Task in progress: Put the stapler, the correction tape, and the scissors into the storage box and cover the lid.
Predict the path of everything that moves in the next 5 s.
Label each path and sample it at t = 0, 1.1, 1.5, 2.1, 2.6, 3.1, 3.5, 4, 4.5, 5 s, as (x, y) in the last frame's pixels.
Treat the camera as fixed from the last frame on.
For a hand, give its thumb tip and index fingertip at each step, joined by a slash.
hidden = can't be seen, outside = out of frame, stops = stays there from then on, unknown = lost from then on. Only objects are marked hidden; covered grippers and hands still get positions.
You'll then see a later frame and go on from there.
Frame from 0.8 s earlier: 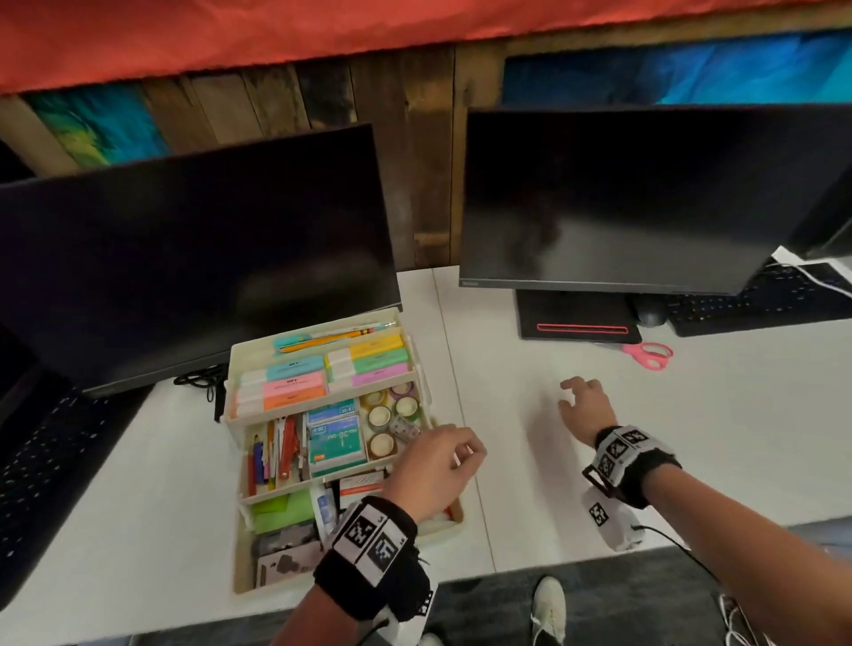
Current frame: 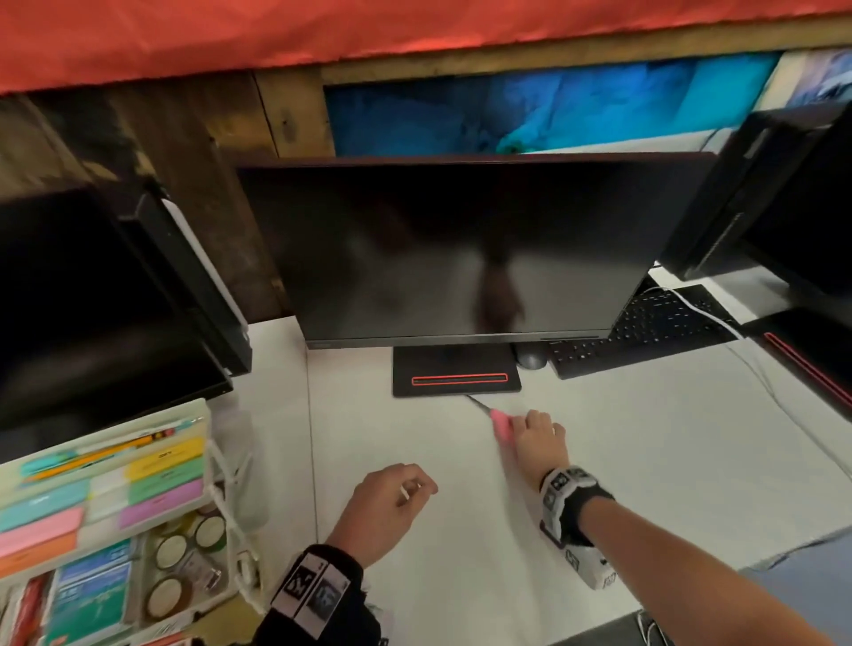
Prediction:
pink-handled scissors: (498, 420) outside outside outside outside outside stops
tiered storage box with clear lid: (113, 546) (113, 546) (113, 546) (113, 546) (113, 546) (123, 586) (185, 574) (304, 535) (331, 516) (336, 546)
left hand: (431, 488)/(440, 497) outside outside outside outside outside outside/(46, 537) (128, 517)/(167, 514) (125, 467)/(180, 453) (94, 532)/(158, 519)
right hand: (518, 427)/(517, 430) outside outside outside outside (248, 462)/(267, 480) (262, 469)/(232, 517) (362, 460)/(341, 476) (420, 409)/(398, 430) (444, 463)/(429, 462)

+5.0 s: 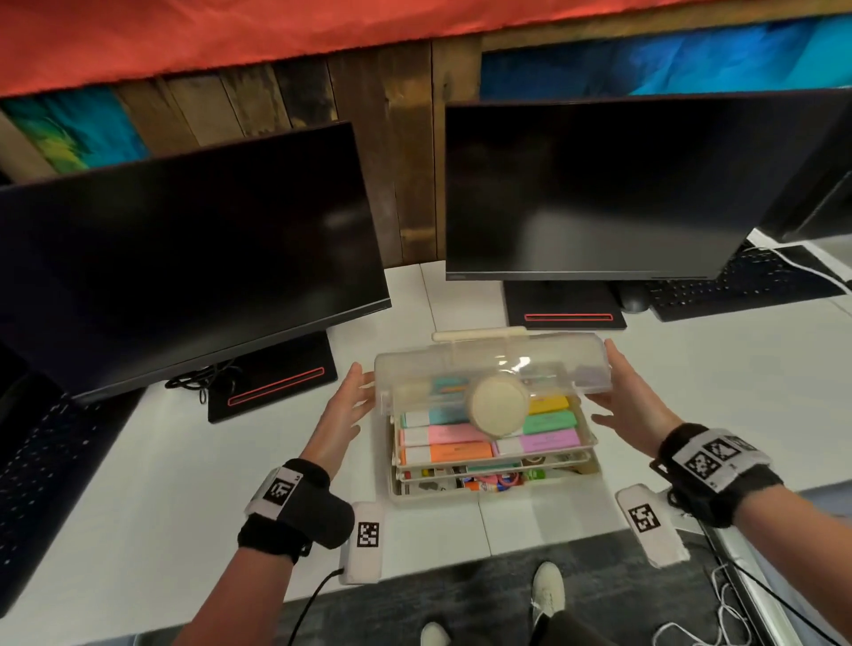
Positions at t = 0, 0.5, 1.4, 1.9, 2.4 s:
tiered storage box with clear lid: (491, 421) (491, 426) (466, 372) stops
left hand: (355, 364)/(379, 373) (399, 405)/(394, 402) (388, 373)/(365, 359) (458, 377)/(445, 336) (457, 379)/(445, 337)
right hand: (608, 336)/(576, 354) (584, 398)/(566, 404) (563, 340)/(553, 353) (468, 410)/(450, 428) (441, 415)/(472, 429)

